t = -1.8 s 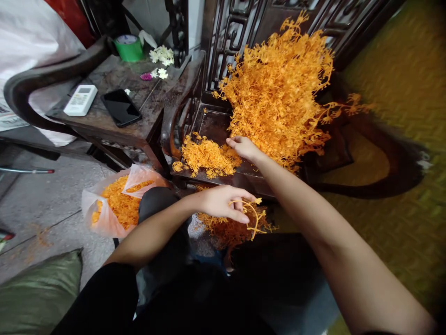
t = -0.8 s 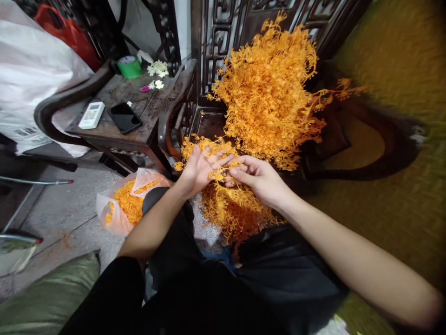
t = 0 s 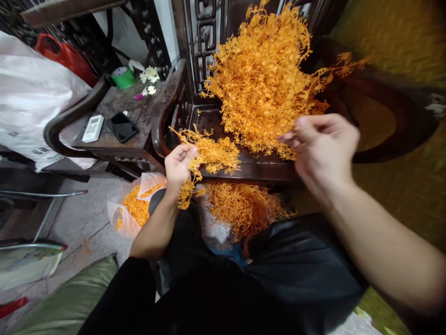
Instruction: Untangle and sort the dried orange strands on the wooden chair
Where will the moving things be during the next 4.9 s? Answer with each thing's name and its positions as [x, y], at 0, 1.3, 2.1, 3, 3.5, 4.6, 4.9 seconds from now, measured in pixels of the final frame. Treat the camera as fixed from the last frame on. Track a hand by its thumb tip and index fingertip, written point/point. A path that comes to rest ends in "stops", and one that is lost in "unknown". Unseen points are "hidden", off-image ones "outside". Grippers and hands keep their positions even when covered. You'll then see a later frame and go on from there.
orange branching sprig: [190, 171] [206, 153] [224, 170] [233, 170] [212, 149] [224, 154] [232, 153]
left hand: [206, 151]/[202, 155] [215, 142]/[211, 148] [241, 172]/[236, 172] [233, 164]/[212, 173] [207, 149]/[199, 154] [221, 144]/[205, 141] [227, 143]/[208, 140]
right hand: [284, 125]/[294, 130] [250, 192]/[244, 193] [237, 169]/[241, 164] [229, 186]/[239, 197] [249, 164]/[240, 160] [233, 166]/[231, 166] [224, 160]/[222, 156]

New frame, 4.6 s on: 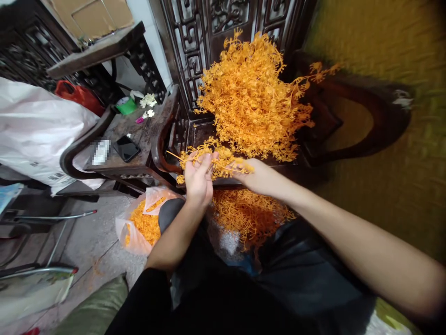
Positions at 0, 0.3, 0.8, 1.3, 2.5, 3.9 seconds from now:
orange branching sprig: [216, 162] [221, 161] [212, 161] [217, 159] [178, 148] [207, 158]
left hand: [211, 154]/[198, 152] [215, 153]/[200, 151] [213, 154]/[195, 152] [222, 156]/[201, 153] [203, 144]/[176, 137] [230, 164]/[201, 141]
right hand: [226, 172]/[223, 173] [215, 168]/[214, 164] [231, 162]/[229, 167] [226, 164]/[221, 155] [212, 205]/[220, 217] [231, 168]/[237, 179]

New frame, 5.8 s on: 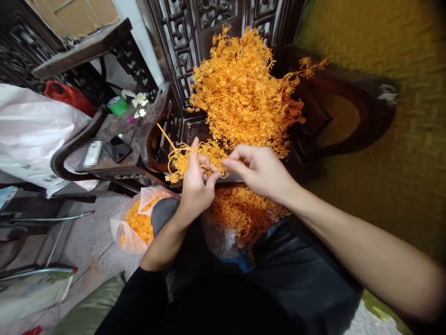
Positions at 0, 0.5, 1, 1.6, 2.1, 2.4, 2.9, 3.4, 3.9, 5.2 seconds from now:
orange branching sprig: [188, 160] [185, 156] [190, 167] [197, 168] [190, 167] [195, 166] [195, 175] [204, 181] [185, 177] [173, 187]

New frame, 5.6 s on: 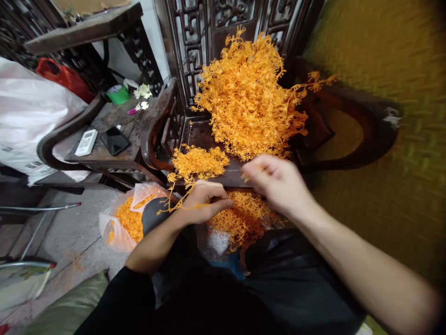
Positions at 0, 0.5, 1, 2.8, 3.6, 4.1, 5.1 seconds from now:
orange branching sprig: hidden hidden hidden hidden [228, 188] [222, 190] [220, 183]
right hand: [251, 161]/[255, 172] [207, 144]/[212, 147] [206, 137]/[204, 143] unknown

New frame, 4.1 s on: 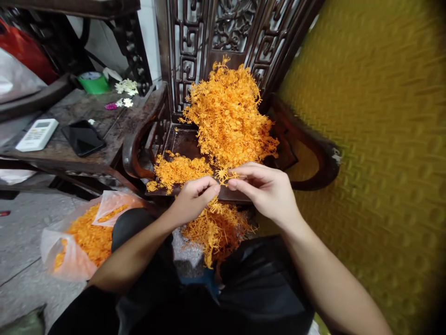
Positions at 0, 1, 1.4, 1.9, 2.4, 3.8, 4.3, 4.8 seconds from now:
orange branching sprig: [217, 209] [212, 199] [212, 204] [218, 203] [215, 203] [208, 198] [184, 197] [207, 180]
left hand: [219, 188]/[214, 198] [215, 176]/[214, 178] [217, 179]/[214, 179] [221, 190]/[217, 187] [224, 189]/[219, 187] [225, 183]/[212, 179] [206, 172]/[189, 165] [210, 150]/[192, 149]
right hand: [229, 182]/[228, 176] [241, 179]/[235, 173] [222, 196]/[215, 169] [227, 194]/[223, 196] [228, 196]/[225, 196] [215, 197]/[229, 209] [254, 196]/[253, 206] [232, 190]/[222, 195]

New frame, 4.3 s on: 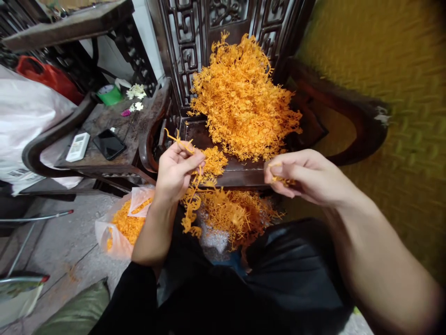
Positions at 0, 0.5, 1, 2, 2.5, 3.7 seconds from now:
orange branching sprig: [192, 181] [213, 164] [261, 210] [230, 183] [227, 164] [209, 166]
left hand: [209, 156]/[194, 152] [211, 133]/[195, 137] [248, 186]/[248, 159] [223, 160]/[215, 156] [233, 159]/[225, 155] [205, 133]/[200, 143]
right hand: [264, 173]/[264, 184] [240, 171]/[231, 177] [251, 181]/[259, 191] [305, 132]/[316, 142] [239, 166]/[241, 171] [249, 170]/[247, 183]

